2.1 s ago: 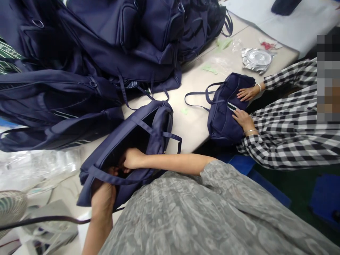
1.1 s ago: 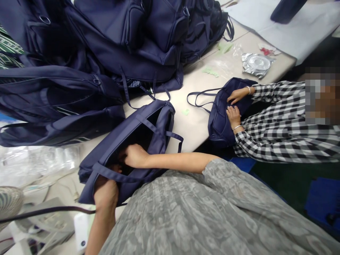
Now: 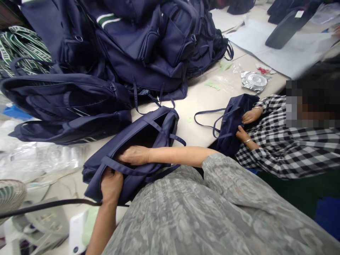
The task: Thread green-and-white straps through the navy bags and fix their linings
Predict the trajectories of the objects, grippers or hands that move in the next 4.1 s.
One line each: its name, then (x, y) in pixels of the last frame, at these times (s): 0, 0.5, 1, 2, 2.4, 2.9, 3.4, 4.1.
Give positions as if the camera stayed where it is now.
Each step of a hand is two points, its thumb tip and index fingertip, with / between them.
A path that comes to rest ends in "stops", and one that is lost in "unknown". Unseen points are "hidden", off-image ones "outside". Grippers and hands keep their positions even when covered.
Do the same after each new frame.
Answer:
navy bag with two handles: (133, 152) (132, 154) (131, 153) (130, 156) (131, 155) (131, 154) (131, 155) (127, 158)

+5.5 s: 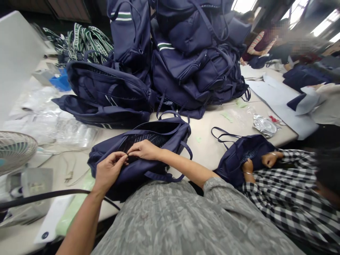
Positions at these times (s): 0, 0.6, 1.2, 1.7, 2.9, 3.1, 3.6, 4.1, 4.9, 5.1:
left hand: (127, 156)/(126, 155) (134, 157)/(130, 153) (135, 159)/(132, 156) (135, 159)/(133, 157) (136, 162)/(138, 161) (136, 161)/(138, 160) (138, 162)/(136, 159) (137, 162)/(136, 162) (140, 162)/(138, 159) (140, 162)/(139, 162)
right hand: (129, 155)/(126, 157) (136, 155)/(136, 155) (137, 159)/(135, 159) (137, 159)/(137, 160) (139, 162)/(138, 164) (138, 162)/(138, 164) (138, 160)/(138, 161) stops

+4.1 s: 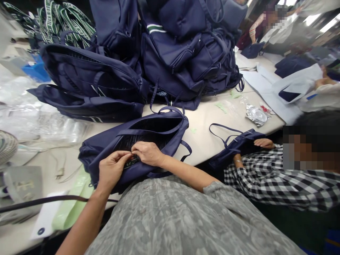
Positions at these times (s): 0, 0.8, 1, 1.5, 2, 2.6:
left hand: (132, 153)/(131, 153) (134, 153)/(132, 151) (135, 153)/(133, 154) (142, 165)/(143, 165) (132, 160)/(131, 154) (125, 180)/(134, 171)
right hand: (133, 151)/(133, 154) (133, 151)/(134, 151) (134, 152)/(135, 153) (150, 154)/(149, 154) (148, 158)/(149, 158) (163, 153)/(161, 145)

